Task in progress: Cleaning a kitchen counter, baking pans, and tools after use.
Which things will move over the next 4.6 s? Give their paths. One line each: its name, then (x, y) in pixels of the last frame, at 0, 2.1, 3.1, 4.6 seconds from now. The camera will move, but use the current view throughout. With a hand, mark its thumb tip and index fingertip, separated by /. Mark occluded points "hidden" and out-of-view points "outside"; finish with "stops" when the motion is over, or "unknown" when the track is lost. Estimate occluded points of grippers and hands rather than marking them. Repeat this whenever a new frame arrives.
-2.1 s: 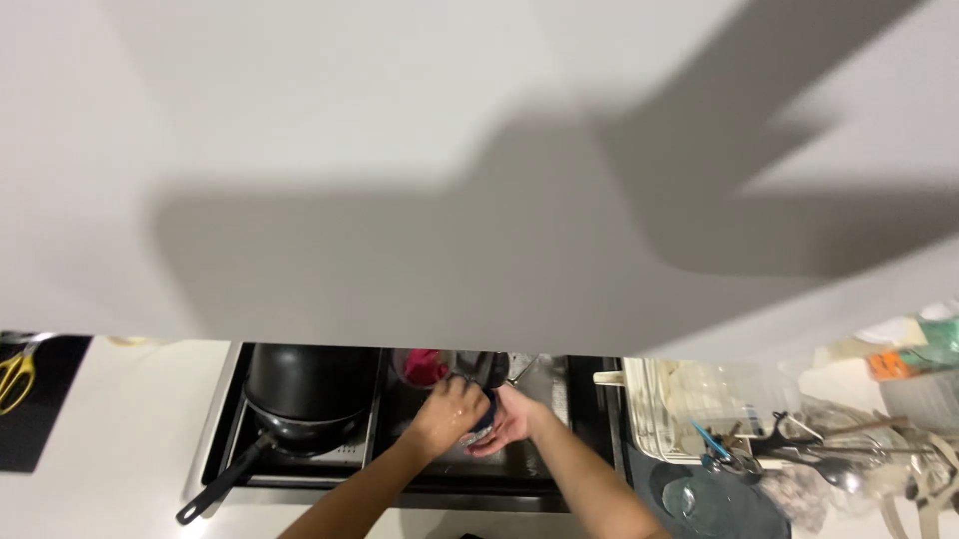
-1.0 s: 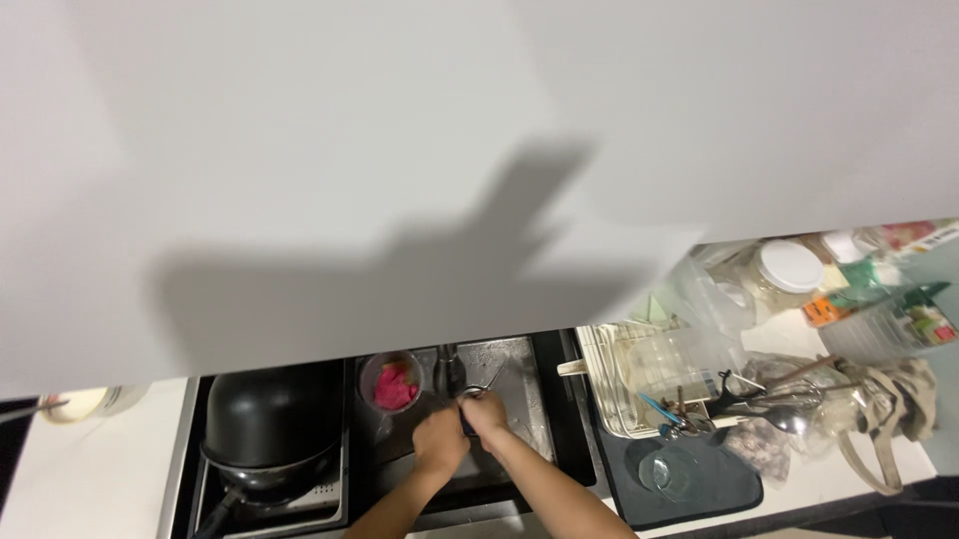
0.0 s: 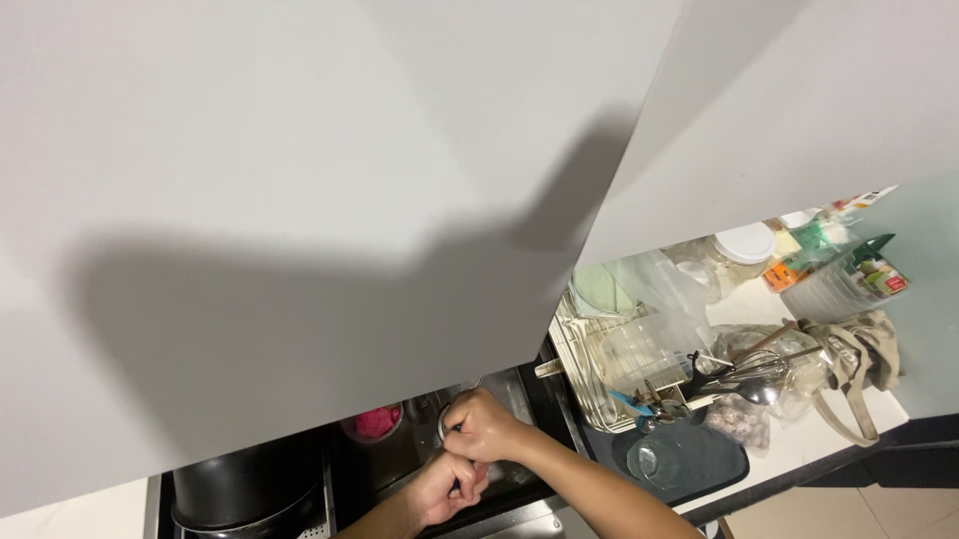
round clear plastic container: (617, 290) (617, 290) (894, 338) (827, 425)
round pale green lid: (602, 289) (602, 289) (602, 289) (710, 364)
small clear rectangular container: (637, 353) (637, 353) (499, 494) (580, 514)
left hand: (464, 486)/(460, 473) (461, 508)/(450, 497) (450, 523)/(451, 482) (659, 325)/(657, 324)
right hand: (452, 434)/(463, 434) (714, 357)/(686, 300) (907, 407)/(878, 343) (886, 455)/(815, 368)

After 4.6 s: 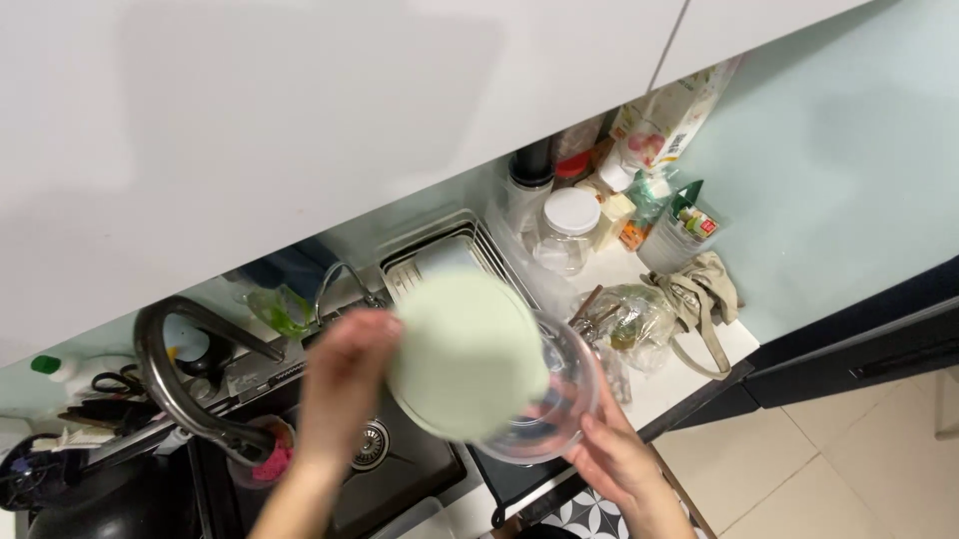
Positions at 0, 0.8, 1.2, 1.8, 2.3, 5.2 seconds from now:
round clear plastic container: (536, 397) (620, 430) (608, 445) (601, 446) (628, 488) (639, 466)
round pale green lid: (465, 355) (633, 437) (614, 446) (626, 449) (670, 471) (682, 491)
small clear rectangular container: (411, 524) (411, 524) (411, 524) (411, 524) (411, 524) (464, 231)
light blue rectangular lid: (444, 262) (444, 262) (453, 260) (406, 262) (390, 533) (482, 211)
left hand: (390, 332)/(396, 330) (427, 269)/(426, 281) (498, 284)/(465, 254) (411, 307)/(395, 252) outside/(399, 512) (486, 229)/(484, 223)
right hand: (585, 414)/(571, 335) (663, 460)/(675, 403) (639, 455)/(643, 437) (652, 461)/(637, 451) (684, 457)/(640, 456) (727, 506)/(691, 457)

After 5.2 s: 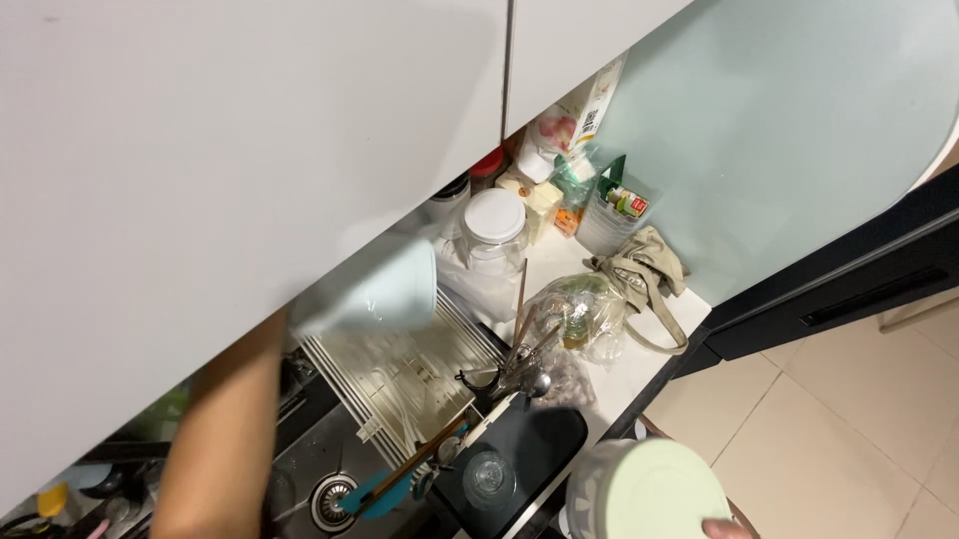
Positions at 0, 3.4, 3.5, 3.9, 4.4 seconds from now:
round pale green lid: (664, 496) hidden hidden outside outside
small clear rectangular container: (364, 296) outside outside outside outside
light blue rectangular lid: (367, 287) outside outside outside outside
left hand: (390, 287)/(388, 278) outside outside outside outside

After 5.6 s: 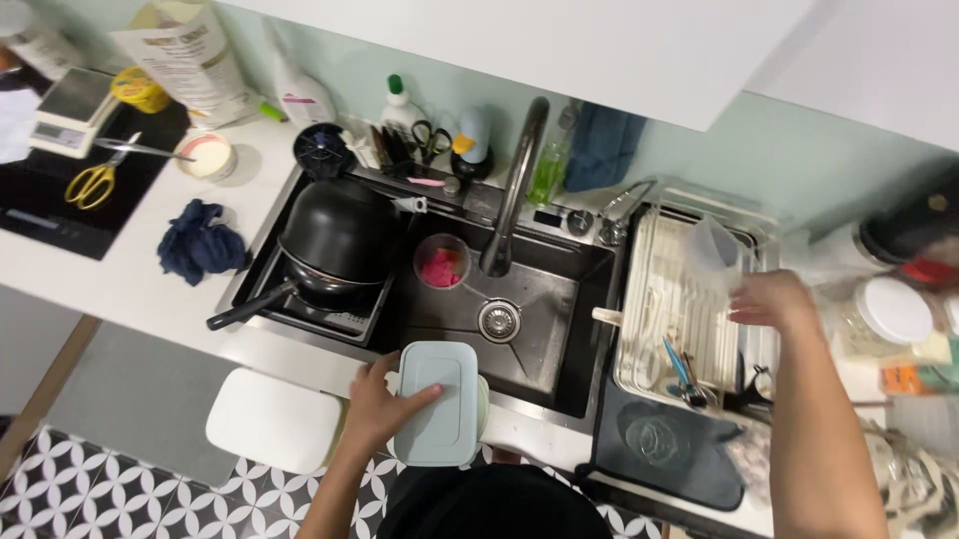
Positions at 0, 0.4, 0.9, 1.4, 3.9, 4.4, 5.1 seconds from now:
round pale green lid: (481, 407) hidden hidden hidden hidden outside hidden
small clear rectangular container: (439, 406) (444, 404) (457, 403) (229, 494) outside outside (21, 331)
light blue rectangular lid: (437, 403) (442, 400) (456, 401) (227, 491) outside outside (20, 329)
long clear rectangular container: (716, 262) (477, 441) (483, 401) (301, 456) outside outside outside
left hand: (439, 392)/(396, 359) (427, 420)/(410, 384) (383, 416)/(386, 397) outside/(131, 497) outside outside outside
right hand: (747, 276)/(744, 290) (510, 401)/(500, 374) (500, 358)/(489, 356) (285, 415)/(288, 422) outside outside (31, 318)/(32, 314)

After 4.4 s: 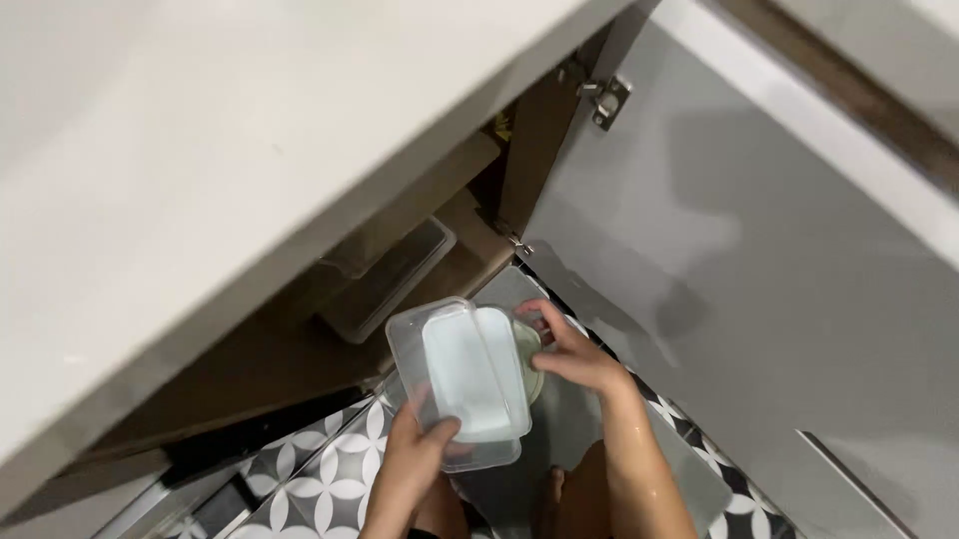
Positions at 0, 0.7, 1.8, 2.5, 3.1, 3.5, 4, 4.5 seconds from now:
round clear plastic container: (518, 364) hidden (537, 357) (533, 350) (519, 348) (496, 344) hidden hidden
round pale green lid: (524, 361) hidden (541, 354) (531, 345) (518, 341) (514, 309) hidden hidden
small clear rectangular container: (474, 377) (499, 325) (501, 342) (296, 183) hidden hidden hidden hidden
light blue rectangular lid: (474, 373) (499, 321) (500, 338) (290, 172) hidden hidden hidden hidden
long clear rectangular container: (454, 385) (467, 292) (388, 157) stops
left hand: (455, 423)/(433, 386) (449, 343)/(453, 320) (487, 363)/(472, 342) (219, 208)/(214, 174) (332, 139)/(336, 143) (517, 399)/(469, 306) (301, 20)/(270, 11) (367, 279)/(285, 270)
right hand: (536, 366)/(518, 318) (535, 318)/(515, 297) (551, 341)/(532, 303) (569, 346)/(549, 299) (562, 339)/(543, 293) (598, 321)/(531, 301) (581, 303)/(529, 292) (555, 312)/(554, 303)

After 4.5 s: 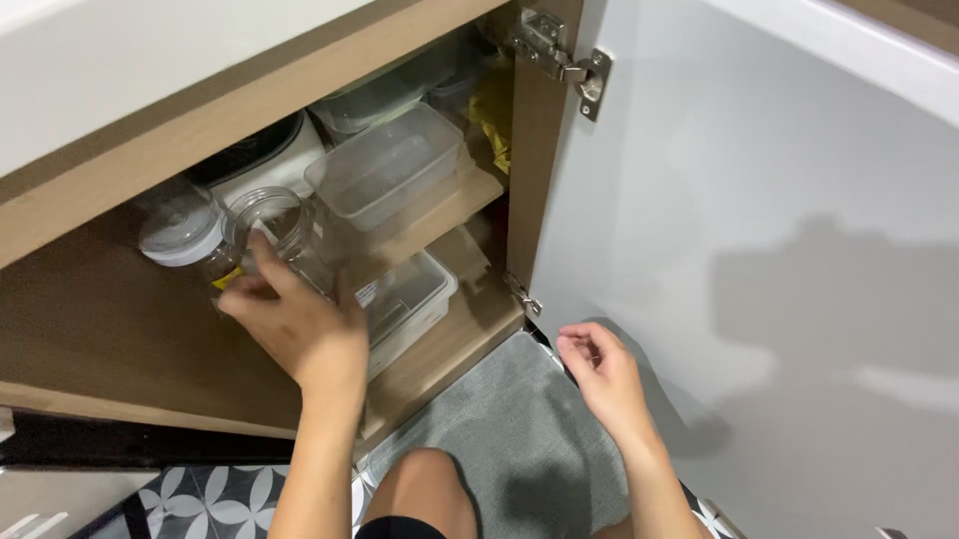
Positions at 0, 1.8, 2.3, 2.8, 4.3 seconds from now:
right hand: (562, 341)/(561, 335) (242, 467)/(259, 465) unknown

